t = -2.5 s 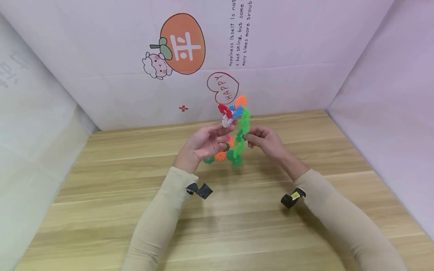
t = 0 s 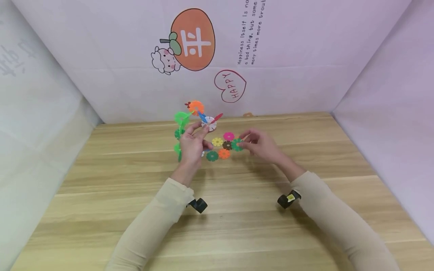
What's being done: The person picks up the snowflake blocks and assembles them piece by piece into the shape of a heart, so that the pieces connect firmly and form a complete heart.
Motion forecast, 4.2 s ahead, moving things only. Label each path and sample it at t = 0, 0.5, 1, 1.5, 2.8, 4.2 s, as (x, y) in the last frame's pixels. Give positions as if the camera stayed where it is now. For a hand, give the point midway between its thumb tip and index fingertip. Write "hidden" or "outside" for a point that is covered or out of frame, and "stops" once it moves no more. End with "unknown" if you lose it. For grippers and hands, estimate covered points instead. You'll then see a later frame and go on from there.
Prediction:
multicolored snowflake block chain: (196, 108) (207, 111) (208, 113) (211, 113) (210, 115) (206, 139)
green snowflake block: (237, 145) (244, 115) (241, 116) (243, 118) (237, 122) (230, 121)
left hand: (211, 124) (219, 130) (220, 131) (223, 132) (222, 131) (233, 123)
right hand: (244, 142) (253, 114) (251, 115) (253, 117) (244, 121) (234, 117)

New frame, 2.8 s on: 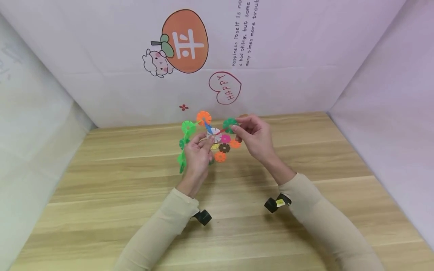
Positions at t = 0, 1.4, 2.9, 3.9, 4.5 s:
multicolored snowflake block chain: (204, 119) (200, 143) (194, 157) stops
green snowflake block: (231, 126) (224, 125) (207, 134) (214, 135) (214, 137)
orange snowflake block: (235, 144) (235, 144) (237, 145) (226, 136) (225, 137)
left hand: (216, 135) (227, 126) (209, 135) (215, 135) (216, 137)
right hand: (239, 125) (229, 121) (242, 143) (233, 136) (232, 139)

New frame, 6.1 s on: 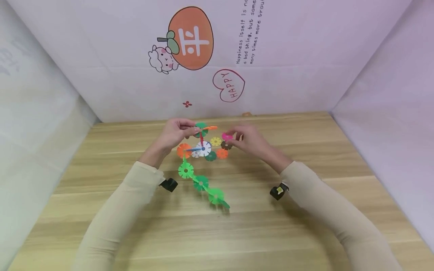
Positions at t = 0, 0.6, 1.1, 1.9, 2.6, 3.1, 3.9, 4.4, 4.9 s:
multicolored snowflake block chain: (185, 151) (181, 154) (185, 155) (186, 156) (188, 153) (190, 152) (191, 151) (188, 145) (179, 158)
green snowflake block: (201, 130) (197, 131) (200, 134) (202, 134) (207, 133) (209, 133) (211, 133) (212, 133) (214, 129)
orange snowflake block: (210, 129) (206, 129) (210, 131) (212, 132) (216, 133) stops
orange snowflake block: (222, 154) (222, 154) (224, 157) (229, 160) (230, 135) (230, 135) (229, 134) (229, 141) (227, 143)
left hand: (203, 129) (199, 130) (203, 132) (204, 132) (209, 133) (211, 133) (213, 133) (215, 132) (219, 126)
right hand: (230, 139) (225, 152) (229, 156) (234, 157) (236, 134) (237, 134) (234, 132) (238, 138) (236, 143)

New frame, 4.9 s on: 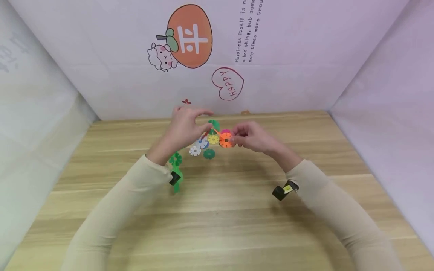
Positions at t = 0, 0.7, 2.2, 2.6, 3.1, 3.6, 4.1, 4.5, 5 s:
multicolored snowflake block chain: (179, 156) (194, 106) (201, 104) (198, 102) (200, 98) (201, 97) stops
green snowflake block: (214, 126) (217, 115) (223, 113) (222, 112) (222, 110) (223, 110) (223, 110) (221, 110) (226, 110)
orange snowflake block: (217, 132) (220, 123) (226, 121) (224, 120) (224, 118) (224, 118) (224, 119) (223, 118) (228, 119)
orange snowflake block: (227, 140) (224, 132) (229, 131) (227, 131) (226, 129) (226, 129) (225, 131) (225, 129) (230, 129)
green snowflake block: (209, 154) (208, 157) (211, 163) (218, 141) (219, 138) (220, 137) (219, 138) (220, 138) (225, 137)
left hand: (218, 123) (220, 160) (219, 160) (221, 144) (222, 141) (225, 140) (226, 140) (225, 142) (209, 148)
right hand: (235, 141) (231, 133) (238, 132) (235, 132) (234, 131) (233, 132) (234, 134) (234, 132) (239, 131)

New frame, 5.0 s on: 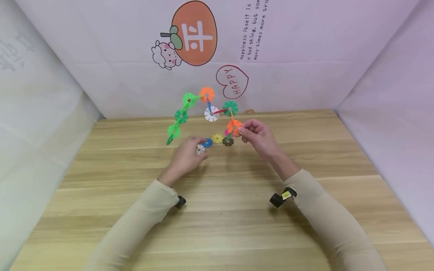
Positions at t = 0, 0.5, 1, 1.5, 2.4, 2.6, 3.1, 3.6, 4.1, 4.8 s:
multicolored snowflake block chain: (207, 95) (200, 97) (201, 96) (206, 90) (207, 91) (206, 91) (204, 92) (209, 93) (224, 87) (243, 81)
green snowflake block: (231, 108) (225, 110) (226, 108) (230, 104) (231, 106) (231, 107) (230, 107) (233, 109) (246, 104) (262, 99)
orange snowflake block: (233, 117) (228, 119) (228, 116) (232, 113) (233, 115) (233, 116) (232, 117) (234, 118) (248, 113) (262, 108)
orange snowflake block: (235, 128) (230, 129) (230, 128) (234, 123) (235, 126) (234, 126) (233, 128) (236, 129) (248, 124) (261, 118)
green snowflake block: (229, 136) (225, 138) (226, 137) (229, 134) (229, 136) (229, 136) (228, 137) (230, 137) (241, 133) (253, 124)
white snowflake block: (200, 150) (202, 150) (205, 154) (218, 152) (222, 144) (223, 145) (223, 144) (225, 144) (235, 138) (247, 129)
left hand: (212, 147) (204, 153) (207, 153) (217, 151) (221, 147) (224, 146) (223, 145) (225, 145) (223, 152) (211, 145)
right hand: (243, 130) (240, 131) (240, 130) (243, 126) (243, 129) (244, 129) (242, 131) (244, 132) (257, 126) (269, 119)

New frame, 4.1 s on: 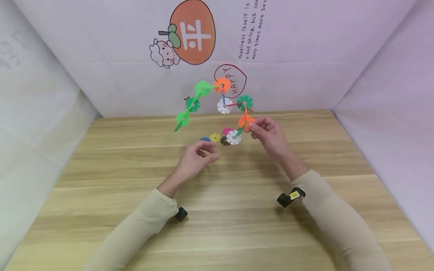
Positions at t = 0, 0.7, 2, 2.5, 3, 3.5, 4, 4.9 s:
multicolored snowflake block chain: (222, 86) (242, 80) (234, 83) (227, 82) (225, 84) (224, 87) (224, 88) (215, 86)
green snowflake block: (245, 103) (260, 98) (254, 99) (247, 101) (244, 101) (243, 104) (242, 105) (236, 101)
orange snowflake block: (246, 112) (260, 107) (254, 108) (246, 110) (244, 110) (242, 112) (241, 113) (235, 111)
orange snowflake block: (246, 123) (259, 117) (253, 118) (246, 120) (243, 121) (240, 123) (240, 124) (237, 122)
green snowflake block: (239, 132) (251, 124) (245, 126) (239, 128) (236, 128) (233, 130) stops
white snowflake block: (233, 137) (245, 128) (239, 131) (232, 133) (229, 134) (226, 136) stops
blue snowflake block: (205, 140) (205, 140) (217, 142) stops
left hand: (221, 152) (209, 144) (219, 144) (224, 146) (225, 146) (223, 146) (223, 146) (218, 145)
right hand: (255, 125) (267, 119) (261, 120) (254, 122) (252, 122) (249, 126) (248, 127) (245, 125)

